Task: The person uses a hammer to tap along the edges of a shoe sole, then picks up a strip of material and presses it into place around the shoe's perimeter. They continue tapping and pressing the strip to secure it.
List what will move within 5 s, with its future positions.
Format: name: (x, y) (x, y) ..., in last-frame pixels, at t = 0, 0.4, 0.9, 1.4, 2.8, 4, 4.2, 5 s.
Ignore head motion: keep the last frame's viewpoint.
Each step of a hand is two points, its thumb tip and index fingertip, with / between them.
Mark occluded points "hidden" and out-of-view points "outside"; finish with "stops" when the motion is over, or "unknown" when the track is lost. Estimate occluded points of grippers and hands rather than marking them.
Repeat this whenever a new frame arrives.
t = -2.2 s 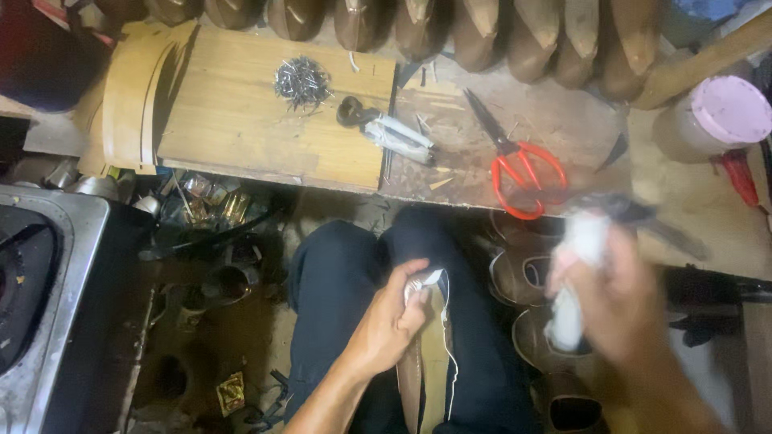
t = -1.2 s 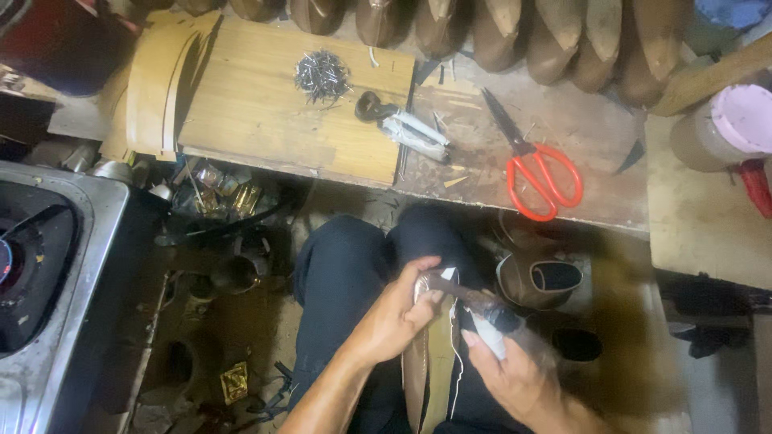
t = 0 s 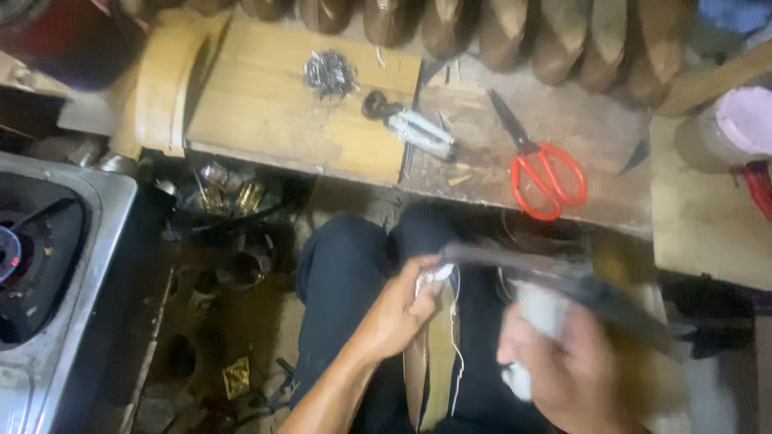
hammer with white-wrapped handle: (540, 313) (476, 313) (588, 384) (536, 336) (524, 281) (693, 240) stops
brown shoe on a last with tan insole: (433, 347) (432, 341) (429, 333) (427, 329) (427, 329) (425, 325) (427, 327) (453, 349)
pincers with white-wrapped handles: (409, 123) (409, 123) (409, 123) (409, 123) (409, 123) (399, 122) (413, 111) (510, 388)
left hand: (435, 288)/(436, 260) (435, 289)/(436, 252) (383, 241)/(435, 248) (382, 239)/(434, 242) (382, 237)/(435, 237) (384, 239)/(418, 231) (406, 248)/(423, 233) (467, 362)/(452, 308)
right hand: (512, 323)/(508, 304) (459, 320)/(473, 304) (493, 327)/(485, 305) (462, 330)/(461, 307) (515, 296)/(527, 279) (413, 147)/(412, 114) (427, 125)/(424, 108) (522, 405)/(503, 395)

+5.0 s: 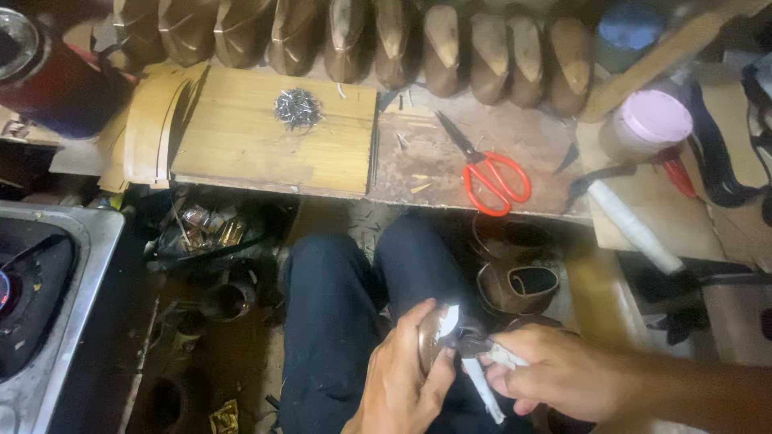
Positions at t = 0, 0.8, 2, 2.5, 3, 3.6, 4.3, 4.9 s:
brown shoe on a last with tan insole: (434, 340) (444, 342) (374, 288) (396, 294) (378, 294) (402, 296) (389, 301) (403, 311)
pincers with white-wrapped handles: (482, 358) (487, 353) (402, 301) (442, 302) (408, 300) (453, 307) (414, 314) (461, 321)
left hand: (449, 351)/(429, 301) (457, 349)/(433, 301) (351, 272)/(370, 245) (392, 300)/(382, 261) (363, 283)/(374, 249) (401, 305)/(390, 263) (376, 287)/(382, 259) (403, 317)/(389, 273)
right hand: (501, 382)/(485, 379) (486, 360)/(484, 339) (417, 319)/(401, 261) (469, 320)/(432, 282) (417, 309)/(401, 260) (481, 324)/(433, 277) (419, 319)/(409, 270) (469, 342)/(459, 334)

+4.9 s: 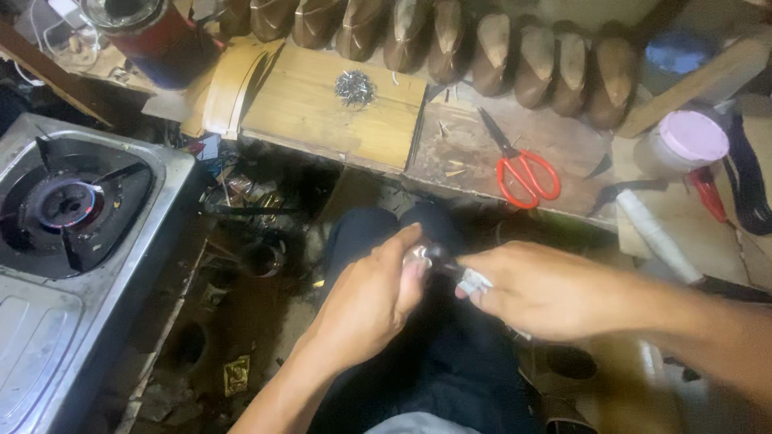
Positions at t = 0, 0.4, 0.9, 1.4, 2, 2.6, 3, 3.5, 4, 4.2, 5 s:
brown shoe on a last with tan insole: (419, 264) (414, 261) (413, 255) (394, 250) (411, 260) (404, 253) (401, 263) (399, 258) (389, 254) (395, 256) (407, 264)
pincers with white-wrapped handles: (469, 280) (457, 292) (466, 268) (446, 278) (456, 273) (433, 268) (420, 281) (422, 273) (431, 279) (432, 278) (438, 279)
left hand: (418, 266)/(411, 232) (415, 266)/(409, 227) (412, 259)/(408, 223) (389, 246)/(394, 217) (415, 272)/(407, 225) (394, 245)/(400, 212) (396, 250)/(400, 226) (391, 242)/(401, 222) (374, 238)/(388, 219) (382, 248)/(392, 226) (398, 263)/(402, 223)
right hand: (474, 300)/(466, 296) (464, 311)/(462, 311) (477, 285)/(466, 276) (454, 296)/(461, 296) (478, 293)/(438, 249) (442, 279)/(432, 236) (429, 286)/(423, 239) (434, 277)/(418, 228) (428, 298)/(416, 275) (437, 299)/(428, 286) (446, 289)/(433, 245)

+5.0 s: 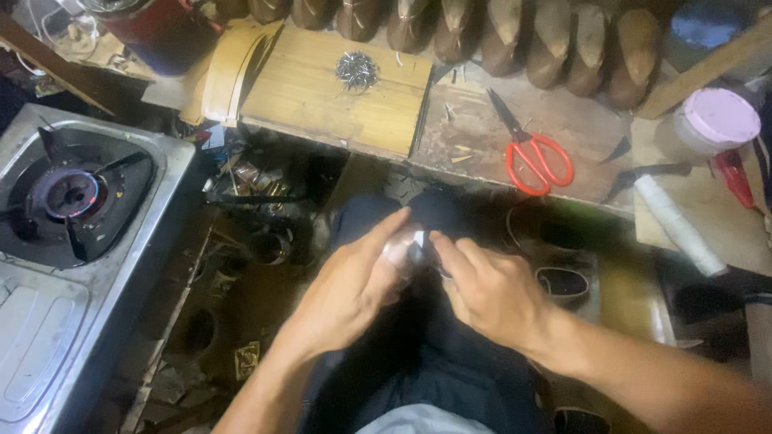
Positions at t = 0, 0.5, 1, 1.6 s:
right hand: (449, 280)/(435, 236) (470, 293)/(442, 242) (444, 294)/(425, 240) (443, 304)/(427, 252)

